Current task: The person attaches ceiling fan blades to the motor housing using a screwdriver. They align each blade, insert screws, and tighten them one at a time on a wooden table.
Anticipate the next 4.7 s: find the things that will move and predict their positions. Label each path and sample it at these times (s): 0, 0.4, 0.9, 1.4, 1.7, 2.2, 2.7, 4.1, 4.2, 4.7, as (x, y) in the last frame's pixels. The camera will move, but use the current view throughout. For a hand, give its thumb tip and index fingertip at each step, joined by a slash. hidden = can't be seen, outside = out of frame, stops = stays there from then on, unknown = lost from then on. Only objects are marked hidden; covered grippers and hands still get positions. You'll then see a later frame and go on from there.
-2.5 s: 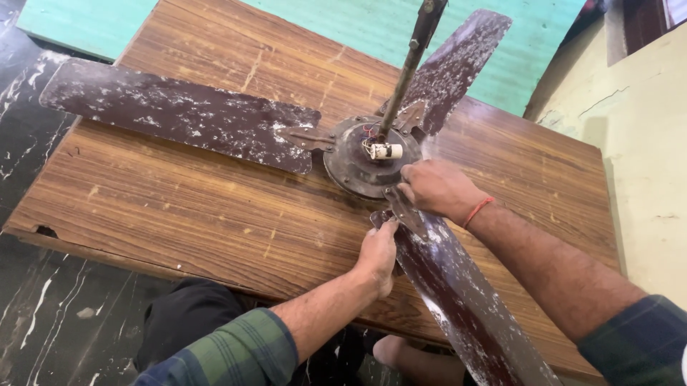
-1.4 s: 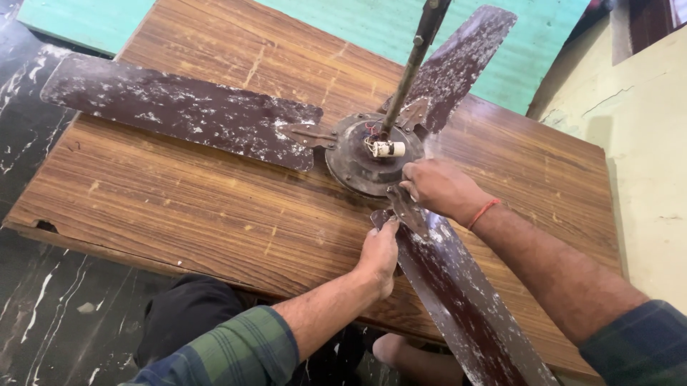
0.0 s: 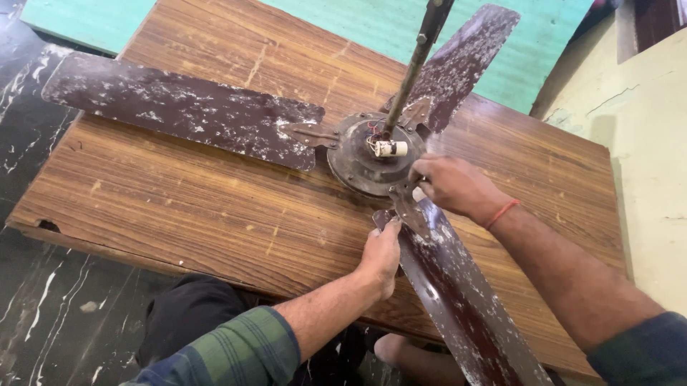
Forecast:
brown speckled fan blade: (470, 306) (463, 304) (460, 295) (456, 298) (456, 299) (451, 302) (451, 302) (464, 310) (469, 305) (466, 287)
small metal screw: (412, 179) (492, 182) (555, 234) (551, 233) (548, 233) (543, 233) stops
small metal screw: hidden hidden hidden hidden hidden (386, 186) (384, 184) hidden hidden (529, 244)
left hand: (397, 221)/(409, 229) (392, 222)/(406, 227) (388, 222)/(401, 226) (390, 222)/(393, 228) (394, 220)/(403, 227) (391, 218)/(403, 224) (391, 219)/(404, 225) (392, 217)/(401, 224) (393, 215)/(406, 219) (389, 205)/(395, 205)
right hand: (420, 183)/(418, 188) (494, 186)/(496, 182) (545, 230)/(551, 231) (543, 216)/(558, 211) (446, 186)/(448, 184) (385, 190)/(393, 188) (381, 184)/(388, 181) (518, 239)/(536, 224) (512, 262)/(519, 235) (451, 358)/(474, 281)

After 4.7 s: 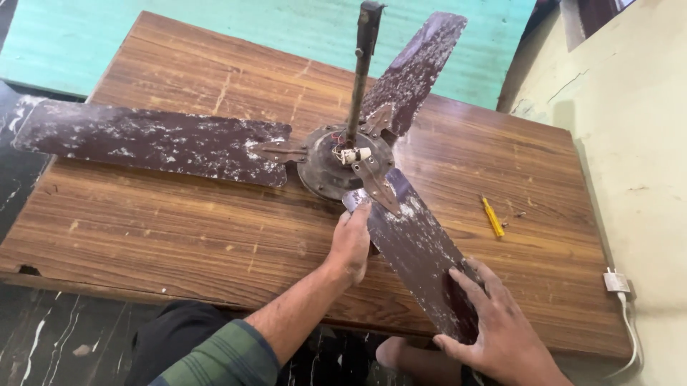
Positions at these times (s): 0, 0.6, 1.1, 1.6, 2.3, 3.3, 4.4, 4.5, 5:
brown speckled fan blade: (432, 268) (570, 254) (559, 252) (567, 239) stops
yellow screwdriver: (492, 217) (492, 217) (492, 217) (487, 211) (424, 238) (597, 198) (495, 347) (484, 355) (449, 332)
left hand: (366, 203)/(373, 203) (377, 218)/(385, 219) (369, 217)/(377, 218) (350, 196)/(354, 191) (346, 134)/(326, 126) (343, 143)/(345, 131) (322, 192)/(302, 166) (330, 221)/(303, 197) (362, 238)/(344, 211)
right hand: (438, 341)/(453, 266) (540, 242)/(569, 233) (531, 242)/(555, 235) (478, 219)/(488, 216) (413, 248)/(412, 250) (585, 214)/(588, 212) (489, 352)/(496, 342) (478, 360)/(487, 350) (448, 329)/(454, 318)

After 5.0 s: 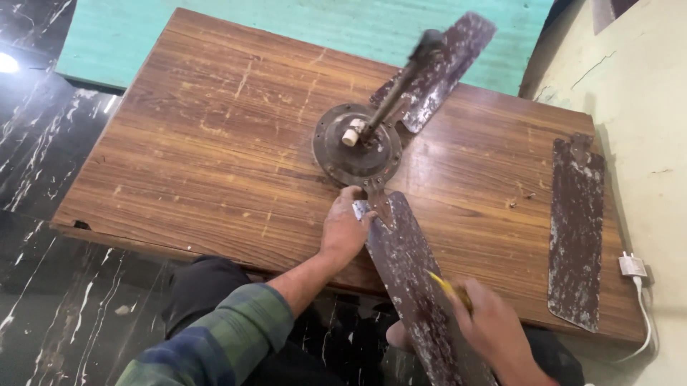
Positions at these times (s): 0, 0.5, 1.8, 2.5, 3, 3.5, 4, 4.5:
yellow screwdriver: (448, 288) (409, 169) (410, 170) (403, 170) (407, 169) (406, 167) (410, 167) (400, 168)
left hand: (373, 210)/(358, 186) (378, 215)/(370, 190) (385, 186)/(377, 192) (384, 181)/(377, 189) stops
right hand: (453, 296)/(459, 288) (403, 172)/(404, 165) (408, 169)/(404, 163) (399, 164)/(413, 159) (402, 160)/(414, 158) (401, 160)/(406, 159) (405, 164)/(402, 158) (388, 166)/(401, 162)

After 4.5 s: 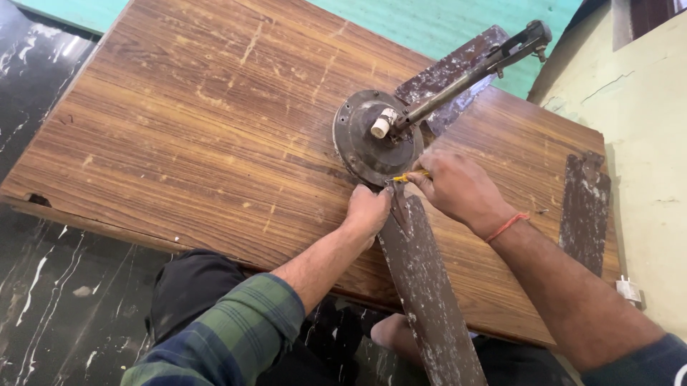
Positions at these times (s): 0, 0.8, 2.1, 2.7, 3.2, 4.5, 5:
right hand: (408, 179)/(421, 175) (404, 178)/(419, 180) (410, 172)/(428, 173) (421, 172)/(427, 169) (423, 172)/(428, 168) (428, 172)/(428, 163) (411, 174)/(419, 167)

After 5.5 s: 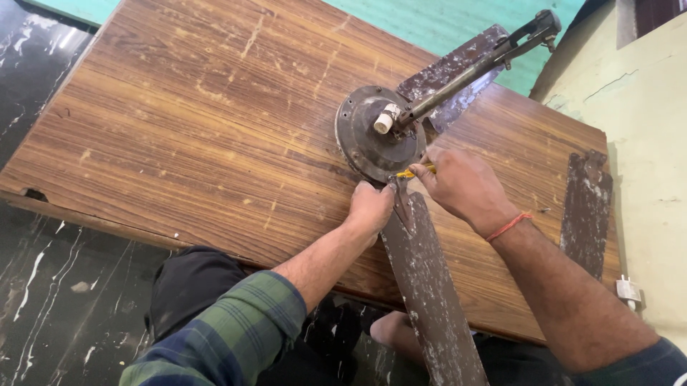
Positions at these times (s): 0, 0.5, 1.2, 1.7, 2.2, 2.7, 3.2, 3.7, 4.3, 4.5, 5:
yellow screwdriver: (415, 172) (411, 168) (412, 171) (428, 171) (426, 171) (424, 167) (429, 169) (416, 171) (415, 172) (415, 172) (405, 175)
right hand: (412, 170)/(428, 169) (413, 176)/(415, 163) (412, 172)/(419, 166) (429, 168)/(445, 172) (425, 168)/(441, 169) (424, 171)/(426, 162) (425, 166)/(435, 162) (416, 171)/(425, 168) stops

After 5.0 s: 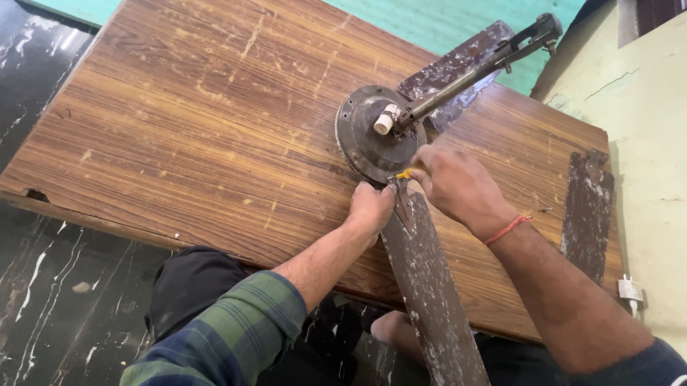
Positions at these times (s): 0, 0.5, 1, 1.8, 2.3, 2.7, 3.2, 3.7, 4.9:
yellow screwdriver: (406, 175) (419, 174) (456, 219) (455, 218) (453, 216) stops
left hand: (395, 185)/(385, 191) (395, 184)/(385, 192) (388, 186)/(379, 199) (361, 184)/(333, 176) (385, 169)/(392, 163) (393, 171)/(384, 165) (393, 167)/(390, 162) (392, 169)/(392, 163) (398, 163)/(388, 157)
right hand: (413, 173)/(420, 167) (424, 182)/(427, 173) (455, 224)/(464, 219) (449, 222)/(463, 217) (443, 220)/(460, 216) (446, 217)/(462, 214) stops

